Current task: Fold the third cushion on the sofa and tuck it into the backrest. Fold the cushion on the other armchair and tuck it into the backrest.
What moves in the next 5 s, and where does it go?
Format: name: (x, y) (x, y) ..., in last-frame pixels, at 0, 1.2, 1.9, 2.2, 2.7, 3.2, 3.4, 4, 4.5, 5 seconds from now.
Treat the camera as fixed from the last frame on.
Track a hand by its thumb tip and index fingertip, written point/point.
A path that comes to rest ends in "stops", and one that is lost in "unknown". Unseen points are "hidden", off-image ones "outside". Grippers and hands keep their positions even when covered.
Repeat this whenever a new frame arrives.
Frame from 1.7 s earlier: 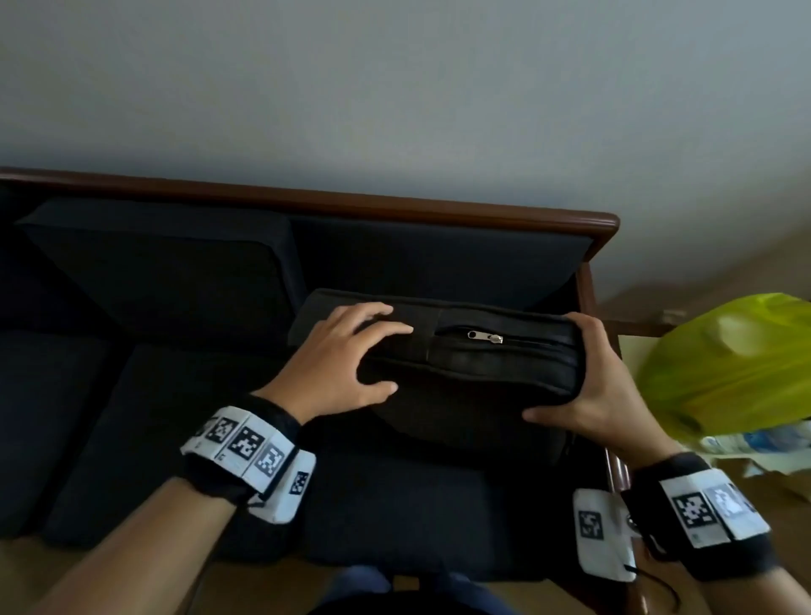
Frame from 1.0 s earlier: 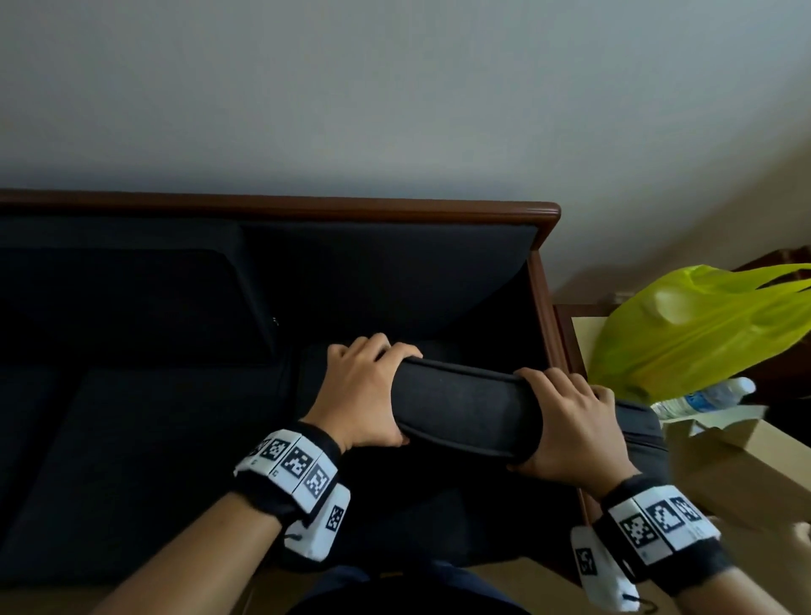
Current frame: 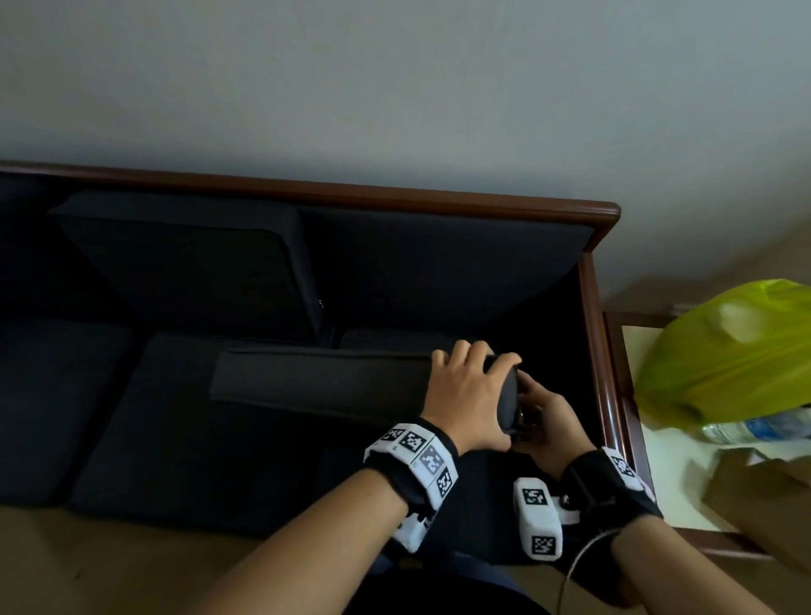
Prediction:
dark gray back cushion: (367, 406) (407, 433) (458, 332) (472, 292) (476, 273) (451, 282) (451, 282) hidden hidden hidden
left hand: (505, 445)/(511, 363) (283, 351)/(276, 354) (337, 289)/(327, 286) (365, 270)/(349, 255) (385, 273)/(369, 251) unknown
right hand: (516, 394)/(504, 377) (536, 413)/(531, 433) (577, 315)/(583, 324) (587, 271)/(596, 287) (578, 292)/(585, 285) unknown

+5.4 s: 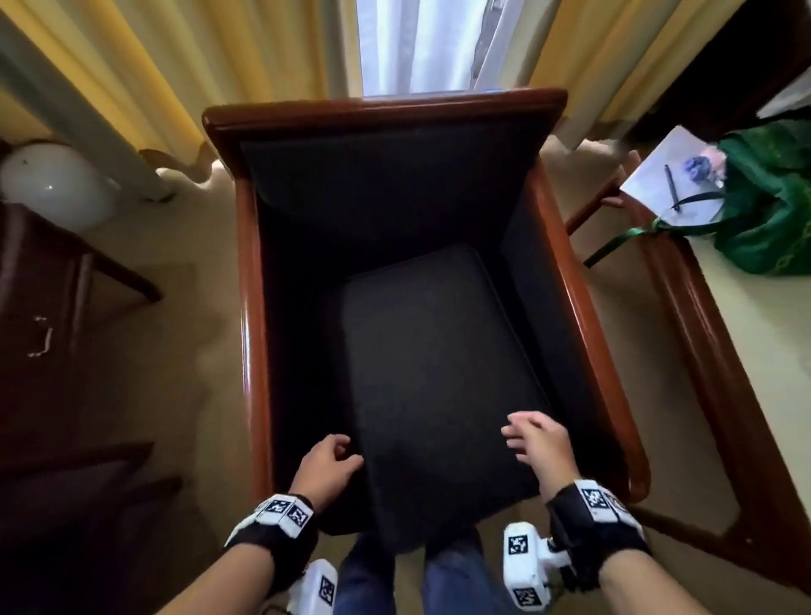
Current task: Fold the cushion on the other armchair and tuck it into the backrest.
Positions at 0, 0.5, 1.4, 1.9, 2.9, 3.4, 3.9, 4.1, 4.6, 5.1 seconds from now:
dark gray zippered cushion: (433, 387) (429, 379) (459, 332) (462, 387) (455, 362) (398, 335) (415, 318) (415, 313) (416, 339) (467, 334)
left hand: (359, 462)/(348, 447) (389, 417)/(357, 420) (458, 357)/(416, 328) (445, 420)/(412, 356) (363, 384)/(354, 291) (479, 239)/(472, 158) (441, 316)/(387, 193) (347, 331)/(303, 224) (323, 380)/(292, 261) (367, 346)/(351, 245)
right hand: (511, 422)/(506, 421) (483, 402)/(512, 370) (513, 321)/(522, 313) (504, 295)/(515, 256) (485, 336)/(452, 266) (484, 348)/(500, 245) (528, 328)/(525, 195) (493, 306)/(499, 151) (463, 337)/(434, 211) (583, 330)/(578, 247)

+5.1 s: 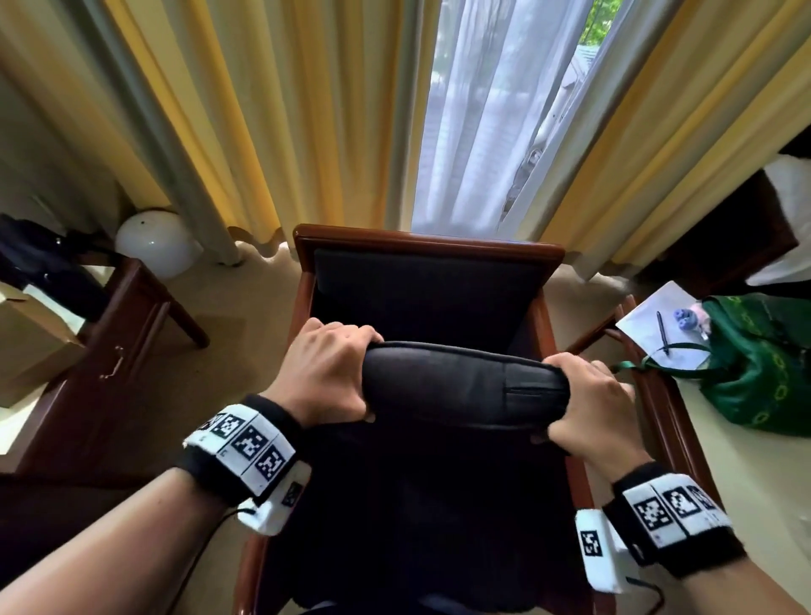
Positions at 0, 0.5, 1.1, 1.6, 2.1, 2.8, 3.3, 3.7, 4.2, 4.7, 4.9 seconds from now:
dark gray zippered cushion: (450, 425) (498, 423) (458, 427) (480, 455) (491, 432) (438, 458) (438, 478) (439, 467) (461, 381) (440, 359) (434, 347)
left hand: (376, 419)/(379, 346) (473, 403)/(473, 339) (401, 417)/(381, 320) (418, 461)/(411, 388) (484, 425)/(469, 352) (508, 452)/(492, 409) (301, 417)/(288, 425) (309, 411)/(304, 419) (315, 320)/(312, 324) (330, 307)/(328, 315) (326, 298)/(324, 311)
right hand: (534, 438)/(536, 376) (570, 426)/(579, 356) (469, 431)/(457, 352) (521, 449)/(535, 367) (633, 371)/(642, 338) (576, 401)/(580, 406) (560, 389)/(593, 410) (555, 397)/(584, 404) (586, 340)/(610, 334) (543, 345)/(566, 349) (539, 324)/(562, 331)

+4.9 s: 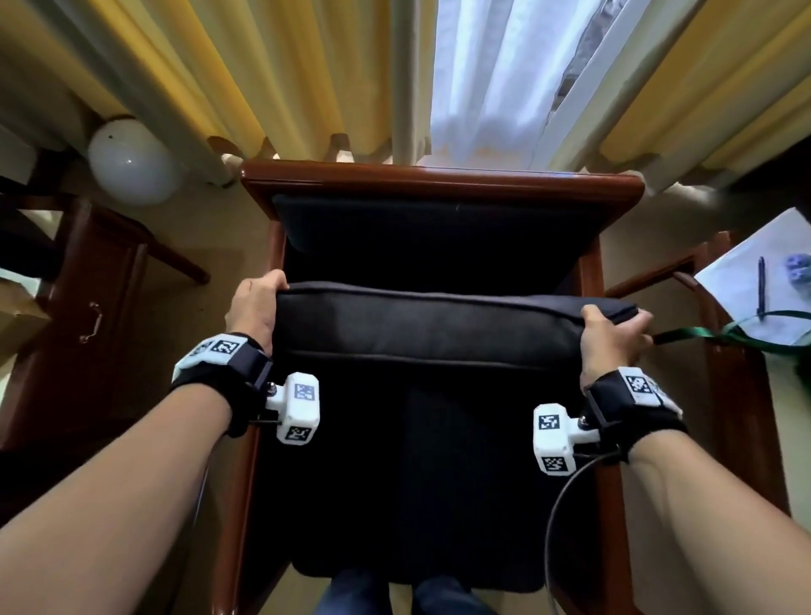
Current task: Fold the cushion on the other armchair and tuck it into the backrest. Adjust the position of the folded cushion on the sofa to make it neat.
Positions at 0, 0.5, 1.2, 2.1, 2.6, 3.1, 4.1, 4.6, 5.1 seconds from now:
dark gray zippered cushion: (433, 349) (438, 273) (453, 301) hidden hidden hidden hidden hidden hidden
left hand: (282, 281)/(288, 291) (307, 245)/(264, 233) unknown
right hand: (589, 307)/(622, 314) (565, 242)/(604, 232) unknown

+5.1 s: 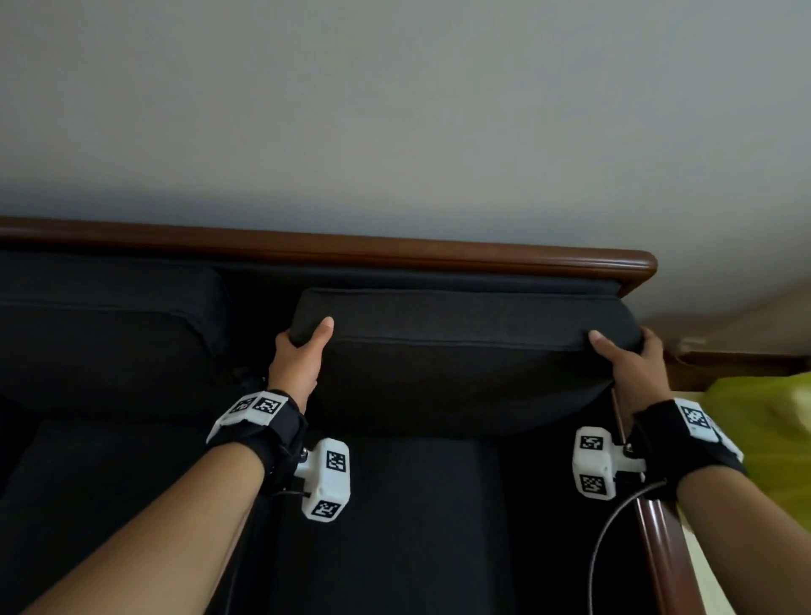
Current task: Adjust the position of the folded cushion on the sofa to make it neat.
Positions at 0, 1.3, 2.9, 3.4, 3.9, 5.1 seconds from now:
dark gray back cushion: (117, 336) (117, 336) (117, 336) (101, 334) (99, 333) outside

